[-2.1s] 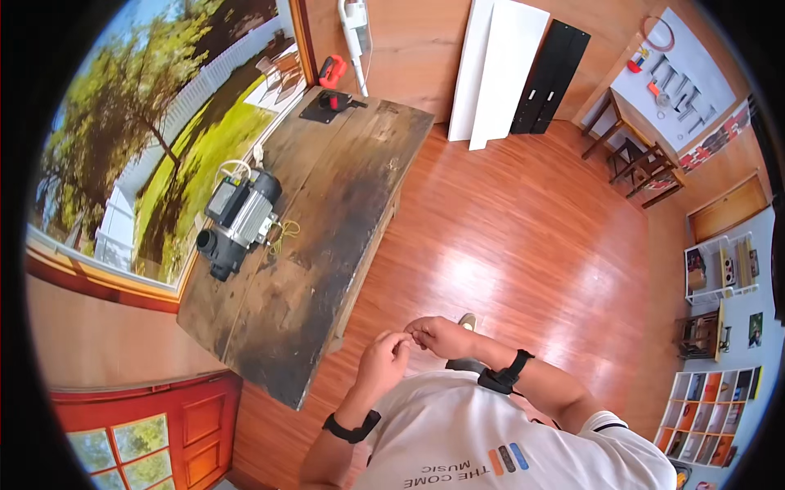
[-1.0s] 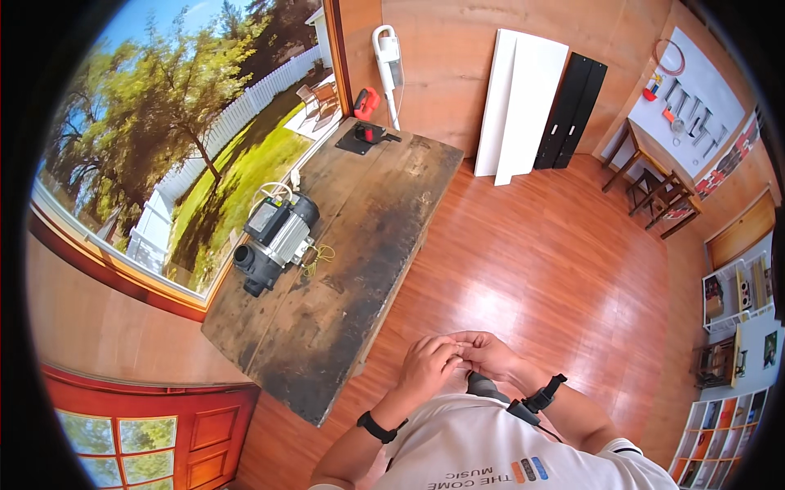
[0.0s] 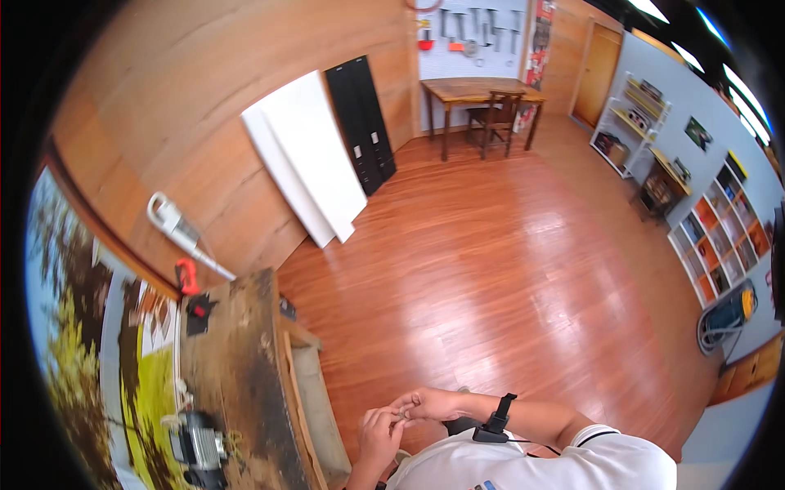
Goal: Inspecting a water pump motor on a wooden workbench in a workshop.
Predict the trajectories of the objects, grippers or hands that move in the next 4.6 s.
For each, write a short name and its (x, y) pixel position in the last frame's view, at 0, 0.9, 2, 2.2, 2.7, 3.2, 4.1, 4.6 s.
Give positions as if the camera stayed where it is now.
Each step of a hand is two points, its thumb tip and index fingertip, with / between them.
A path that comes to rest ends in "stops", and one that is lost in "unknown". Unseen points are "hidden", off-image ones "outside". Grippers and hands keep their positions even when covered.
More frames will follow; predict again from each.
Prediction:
left hand: (403, 423)/(397, 421) (535, 288)/(539, 285) (573, 173)/(574, 170) (576, 168)/(576, 164) (588, 138)/(588, 136) (589, 124)/(590, 124) (607, 114)/(609, 115) (612, 116)/(614, 116)
right hand: (407, 417)/(389, 413) (534, 293)/(524, 276) (574, 175)/(567, 173) (579, 167)/(572, 166) (581, 144)/(577, 141) (583, 130)/(580, 128) (604, 116)/(602, 114) (610, 116)/(608, 116)

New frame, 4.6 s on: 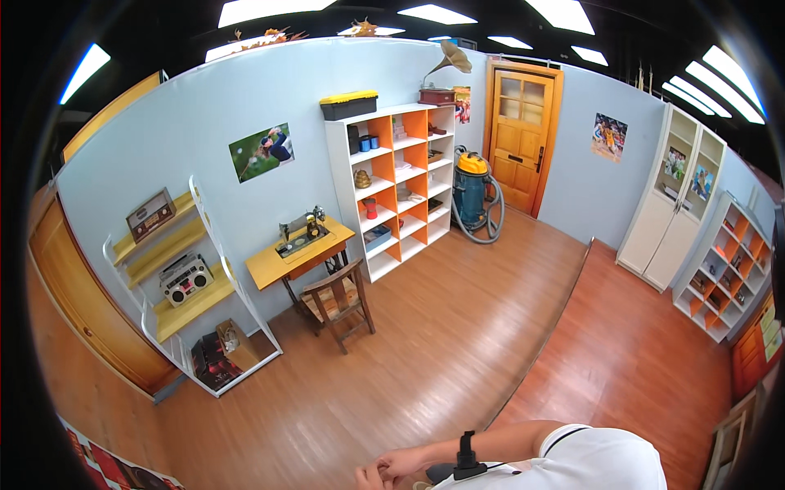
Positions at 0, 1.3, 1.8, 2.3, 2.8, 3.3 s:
left hand: (388, 478)/(378, 467) (238, 388)/(233, 385) (203, 401)/(201, 402) (199, 374)/(200, 379) (219, 372)/(220, 377) (299, 375)/(302, 379)
right hand: (381, 480)/(370, 483) (238, 388)/(237, 395) (240, 351)/(241, 353) (235, 335)/(235, 337) (245, 362)/(249, 359) (255, 398)/(256, 404)

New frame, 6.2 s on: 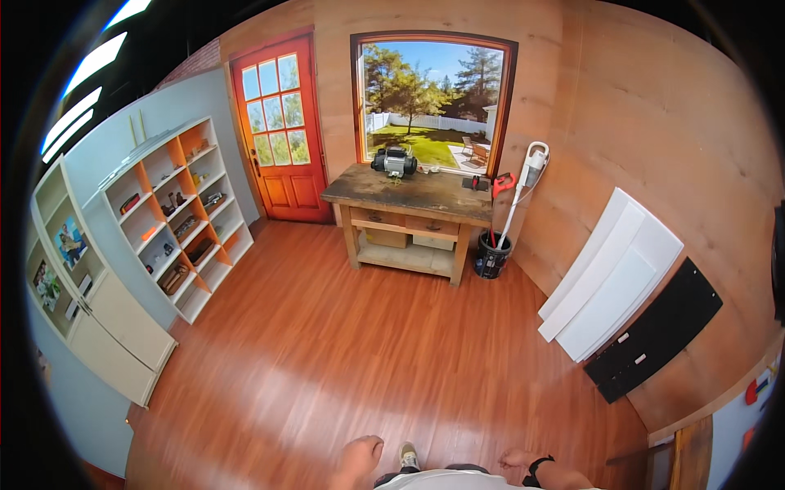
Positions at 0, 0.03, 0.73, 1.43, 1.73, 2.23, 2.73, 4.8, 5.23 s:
left hand: (382, 447)/(383, 445) (383, 436)/(383, 434) (358, 310)/(359, 312) (351, 243)/(352, 245) (349, 224)/(350, 226) (346, 208)/(347, 212) (350, 214)/(348, 216) (353, 195)/(355, 197) (363, 191)/(363, 194)
right hand: (499, 460)/(498, 464) (502, 457)/(501, 461) (458, 333)/(459, 338) (425, 255)/(423, 257) (416, 238)/(413, 239) (404, 214)/(402, 216) (403, 201)/(402, 203) (377, 193)/(377, 195) (363, 188)/(364, 188)

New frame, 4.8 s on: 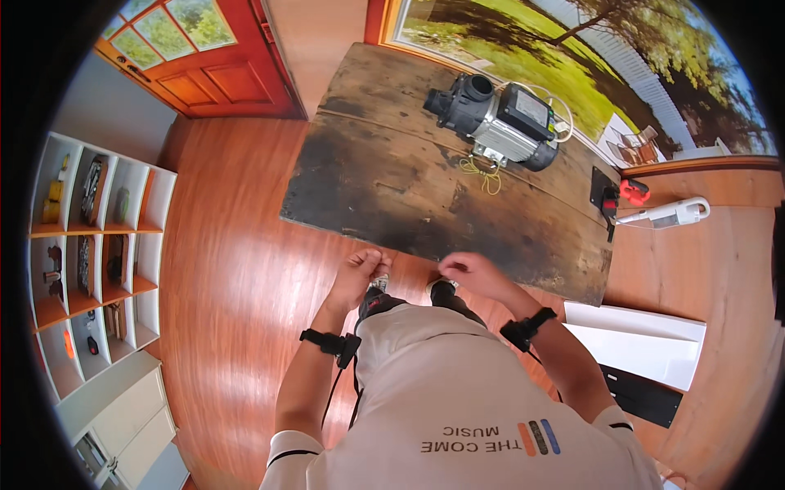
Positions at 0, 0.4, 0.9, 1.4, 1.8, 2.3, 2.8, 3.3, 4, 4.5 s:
left hand: (377, 252)/(384, 258) (416, 271)/(416, 280) (410, 265)/(412, 272) (403, 270)/(401, 277) (440, 267)/(437, 265) (442, 267)/(443, 270) (434, 258)/(435, 263) (418, 255)/(418, 260) (481, 276)/(483, 270) (478, 275)/(481, 268)
right hand: (452, 274)/(448, 269) (422, 280)/(421, 273) (458, 266)/(457, 278) (494, 290)/(487, 288) (515, 327)/(510, 323) (538, 337)/(533, 334) (549, 336)/(543, 334) (548, 338)/(543, 336) (559, 334)/(555, 332) (563, 333)/(559, 331)

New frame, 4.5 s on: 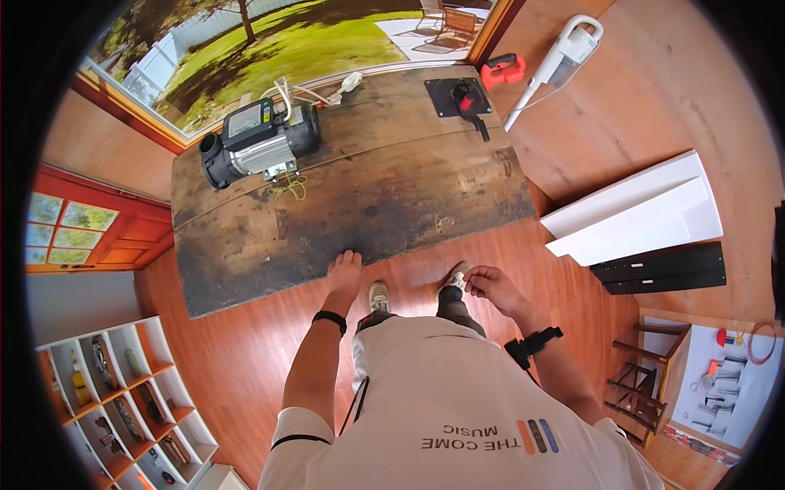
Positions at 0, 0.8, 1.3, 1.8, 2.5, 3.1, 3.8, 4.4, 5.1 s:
left hand: (360, 270)/(356, 262) (360, 269)/(359, 266) (362, 267)/(360, 264) (353, 265)/(353, 261) (357, 271)/(355, 267) (361, 269)/(357, 267) (350, 280)/(353, 278) (361, 266)/(356, 263) (366, 266)/(354, 264)
right hand: (473, 279)/(466, 280) (468, 291)/(461, 292) (456, 287)/(449, 289) (456, 287)/(449, 288) (459, 286)/(451, 287) (457, 291)/(451, 292) (464, 270)/(457, 274) (485, 208)/(480, 213) (486, 214)/(481, 219)

